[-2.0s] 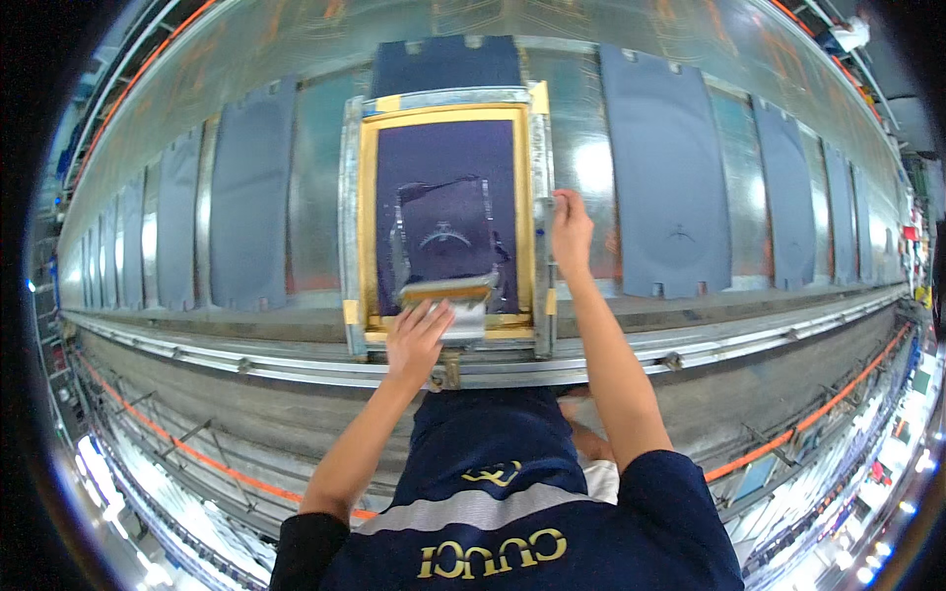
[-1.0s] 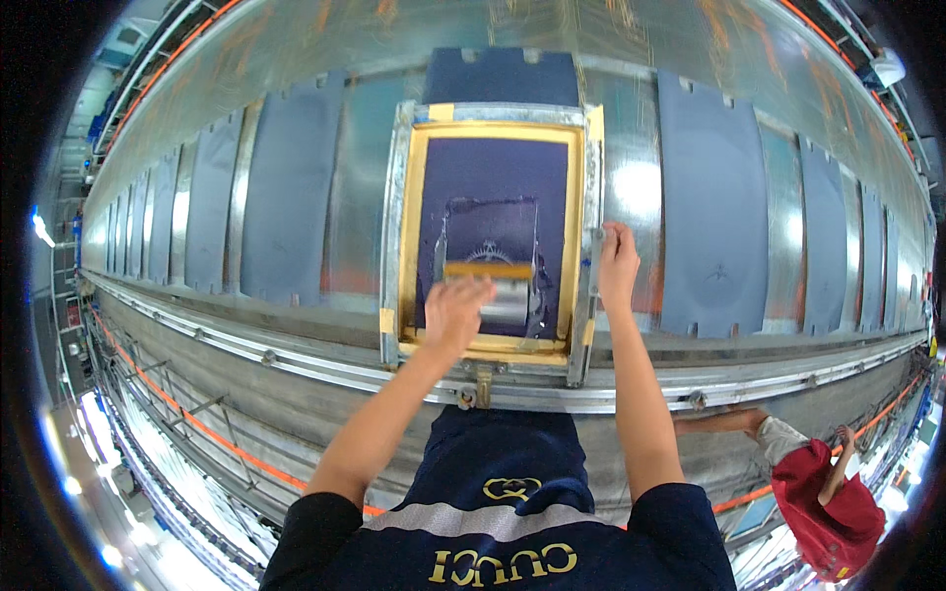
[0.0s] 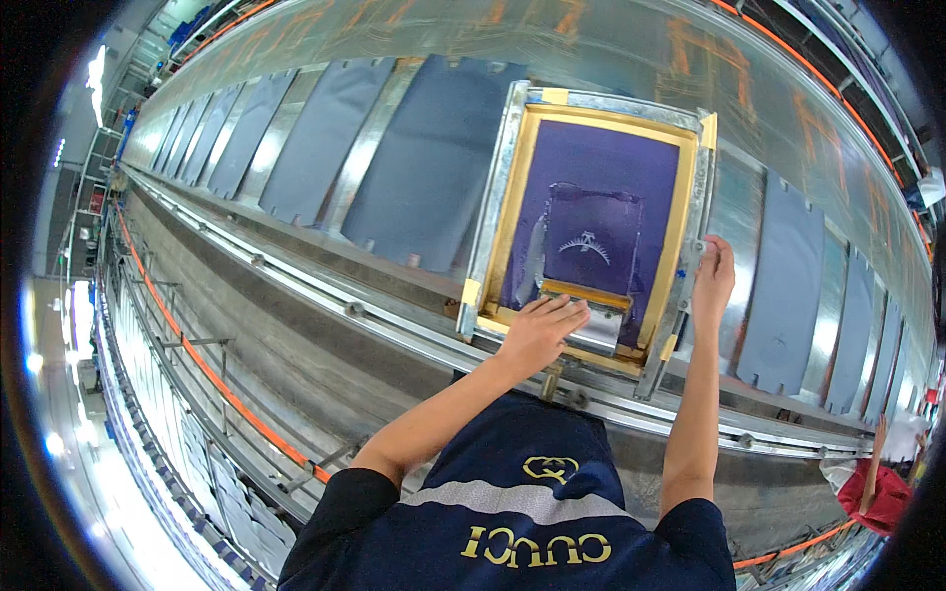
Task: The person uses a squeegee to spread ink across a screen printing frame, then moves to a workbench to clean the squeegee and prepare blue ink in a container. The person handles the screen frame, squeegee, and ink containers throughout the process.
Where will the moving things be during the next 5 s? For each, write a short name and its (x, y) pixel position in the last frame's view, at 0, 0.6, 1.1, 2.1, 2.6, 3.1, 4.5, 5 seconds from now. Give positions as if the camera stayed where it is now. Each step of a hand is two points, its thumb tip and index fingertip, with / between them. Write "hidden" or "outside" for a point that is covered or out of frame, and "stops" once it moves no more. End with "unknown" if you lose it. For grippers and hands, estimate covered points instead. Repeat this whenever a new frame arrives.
screen printing frame with purple mesh: (591, 230) (409, 180) (414, 185) (420, 183) (423, 186) (317, 152) (318, 164) (317, 164)
metal-handled squeegee with amber blade: (582, 315) (382, 251) (410, 163) (403, 190) (394, 240) (302, 209) (304, 152) (309, 149)
left hand: (558, 334)/(586, 308) (369, 274)/(384, 252) (395, 176)/(412, 163) (391, 194)/(405, 189) (381, 250)/(398, 238) (294, 225)/(305, 206) (297, 158)/(306, 153) (302, 154)/(311, 147)
right hand: (708, 242)/(702, 236) (510, 194)/(510, 192) (511, 193)/(510, 191) (513, 194)/(513, 192) (519, 189)/(518, 188) (388, 151)/(391, 149) (371, 160)/(375, 160) (367, 158)/(372, 159)

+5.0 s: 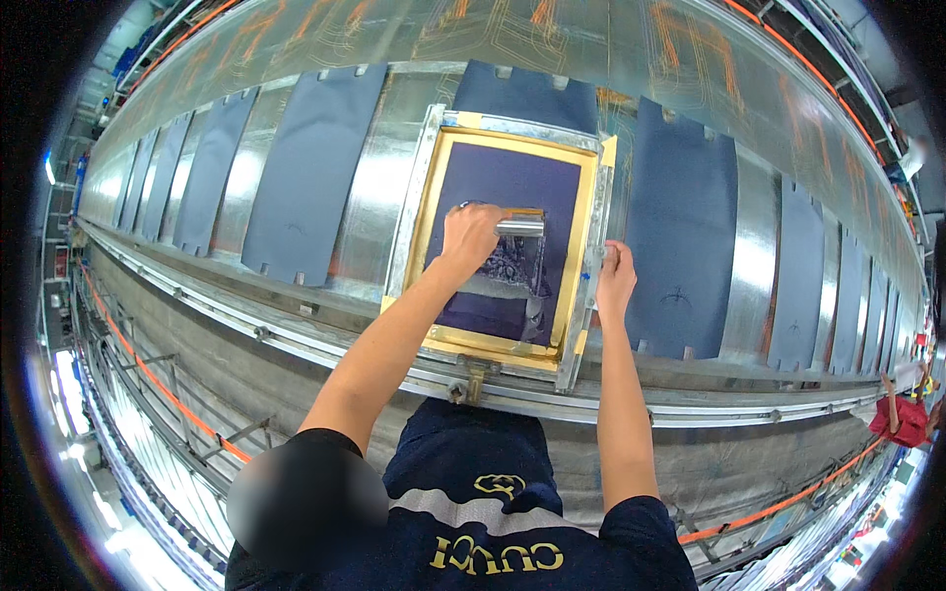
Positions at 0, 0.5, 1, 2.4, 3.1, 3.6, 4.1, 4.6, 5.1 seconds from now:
screen printing frame with purple mesh: (504, 242) (495, 239) (320, 202) (314, 209) (317, 211) (249, 195) (213, 200) stops
metal-handled squeegee with amber blade: (501, 223) (484, 324) (308, 275) (300, 200) (300, 253) (248, 259) (202, 256) (208, 188) (202, 187)
left hand: (489, 230)/(505, 221) (467, 339)/(489, 320) (303, 297)/(312, 273) (289, 212)/(301, 202) (290, 260)/(302, 250) (244, 280)/(248, 258) (198, 273)/(201, 256) (201, 198)/(207, 187) (195, 201)/(201, 191)
right hand: (614, 249)/(609, 247) (622, 241)/(617, 236) (414, 202)/(418, 199) (388, 208)/(391, 205) (392, 205)/(395, 203) (305, 178)/(310, 176) (253, 192)/(259, 191) (246, 191)/(252, 190) (241, 190)/(248, 189)

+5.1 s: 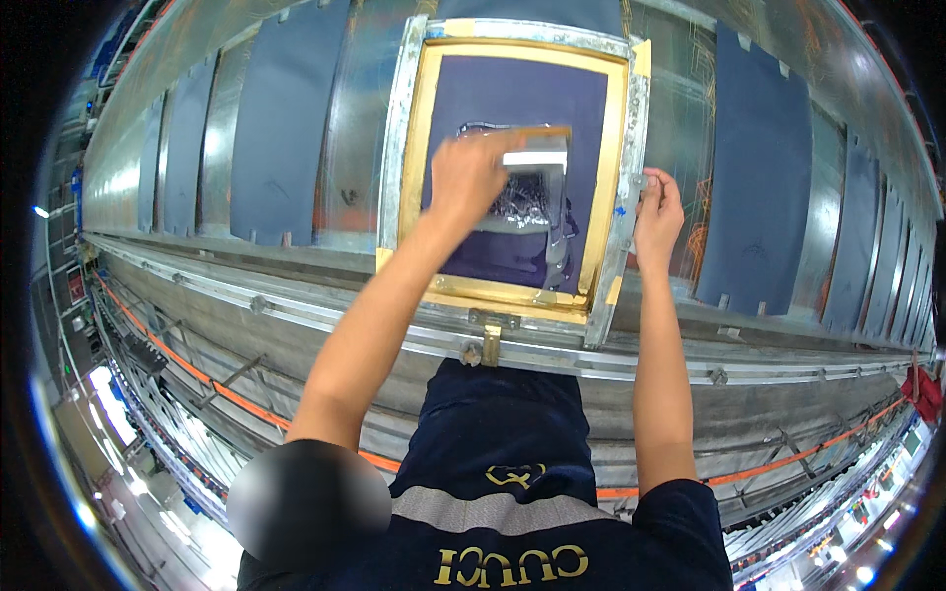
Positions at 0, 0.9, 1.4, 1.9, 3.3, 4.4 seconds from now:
screen printing frame with purple mesh: (514, 170) (509, 172) (378, 161) (282, 170) (283, 168) (188, 176)
metal-handled squeegee with amber blade: (519, 149) (506, 258) (378, 255) (277, 255) (266, 215) (197, 234)
left hand: (491, 174)/(519, 156) (483, 279)/(512, 258) (365, 289)/(381, 256) (274, 282)/(276, 256) (257, 218)/(266, 205) (197, 258)/(194, 235)
right hand: (655, 181)/(647, 175) (655, 181)/(648, 176) (535, 139)/(533, 133) (377, 149)/(382, 145) (366, 150)/(372, 148) (218, 158)/(228, 153)

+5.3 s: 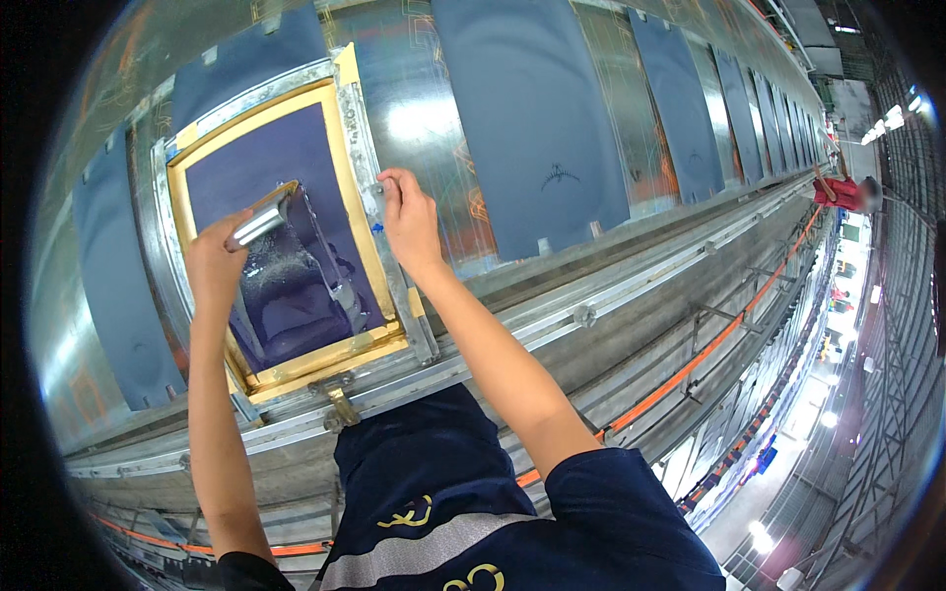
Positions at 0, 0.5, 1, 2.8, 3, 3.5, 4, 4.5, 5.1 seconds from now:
screen printing frame with purple mesh: (285, 229) (280, 230) (280, 237) (151, 312) (152, 310) (150, 312) (141, 317) (144, 318) (136, 321)
metal-handled squeegee with amber blade: (254, 223) (261, 221) (274, 236) (129, 313) (144, 336) (144, 330) (126, 283) (169, 390) (105, 320)
left hand: (235, 257)/(245, 220) (242, 256)/(252, 227) (260, 266)/(269, 238) (128, 331)/(129, 313) (144, 353)/(144, 335) (142, 343)/(144, 326) (120, 294)/(123, 274) (169, 403)/(171, 389) (106, 333)/(102, 318)
right hand: (391, 181)/(389, 178) (393, 183)/(391, 179) (399, 179)/(396, 177) (193, 266)/(197, 260) (194, 266)/(198, 261) (194, 268)/(199, 263) (185, 270)/(189, 264) (187, 266)/(190, 259) (178, 272)/(180, 263)

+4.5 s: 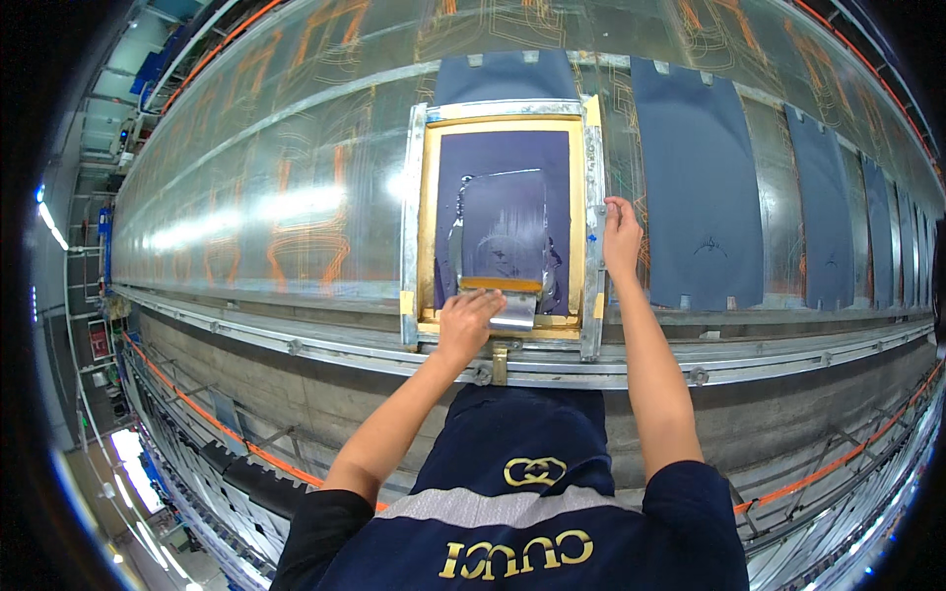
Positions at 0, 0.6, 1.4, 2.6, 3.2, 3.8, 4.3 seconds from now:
screen printing frame with purple mesh: (504, 222) (503, 217) (504, 221) (506, 218) (506, 214) (507, 216) (572, 203)
metal-handled squeegee with amber blade: (498, 301) (462, 192) (486, 357) (496, 288) (500, 200) (482, 343) (429, 247)
left hand: (483, 314)/(504, 301) (445, 206)/(464, 186) (467, 371)/(489, 353) (478, 299)/(479, 282) (482, 211)/(496, 198) (462, 363)/(479, 340) (406, 234)/(416, 230)
right hand: (613, 205)/(609, 202) (619, 204)/(616, 198) (620, 201)/(617, 197) (617, 202)/(614, 198) (619, 206)/(616, 200) (622, 205)/(619, 201) (701, 203)/(695, 196)

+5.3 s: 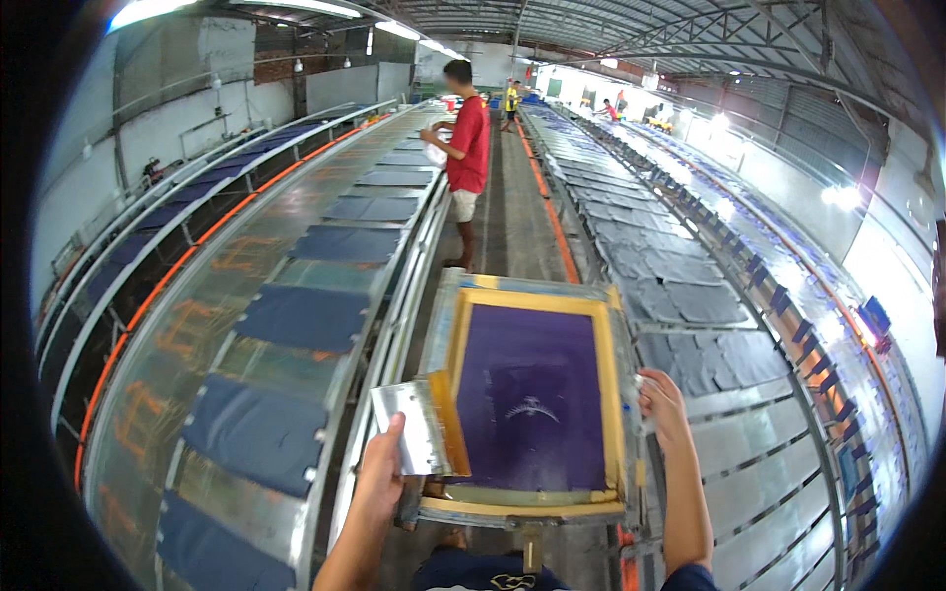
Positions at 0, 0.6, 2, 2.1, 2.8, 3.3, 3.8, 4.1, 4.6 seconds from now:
screen printing frame with purple mesh: (529, 396) (634, 252) (560, 129) (557, 126) (546, 110) (534, 101) (536, 95) (527, 91) (532, 89)
metal-handled squeegee with amber blade: (420, 426) (593, 240) (537, 128) (537, 124) (530, 107) (522, 96) (525, 91) stops
left hand: (395, 417)/(414, 420) (584, 230)/(589, 245) (533, 124)/(536, 130) (533, 120)/(535, 126) (527, 105)/(529, 109) (519, 94)/(521, 98) (523, 89)/(525, 93) stops
right hand: (644, 382)/(640, 374) (719, 273)/(715, 283) (598, 132)/(596, 135) (594, 128)/(592, 131) (576, 113)/(575, 115) (560, 103)/(559, 105) (561, 95)/(559, 97) (548, 91)/(547, 93) (551, 90)/(549, 92)

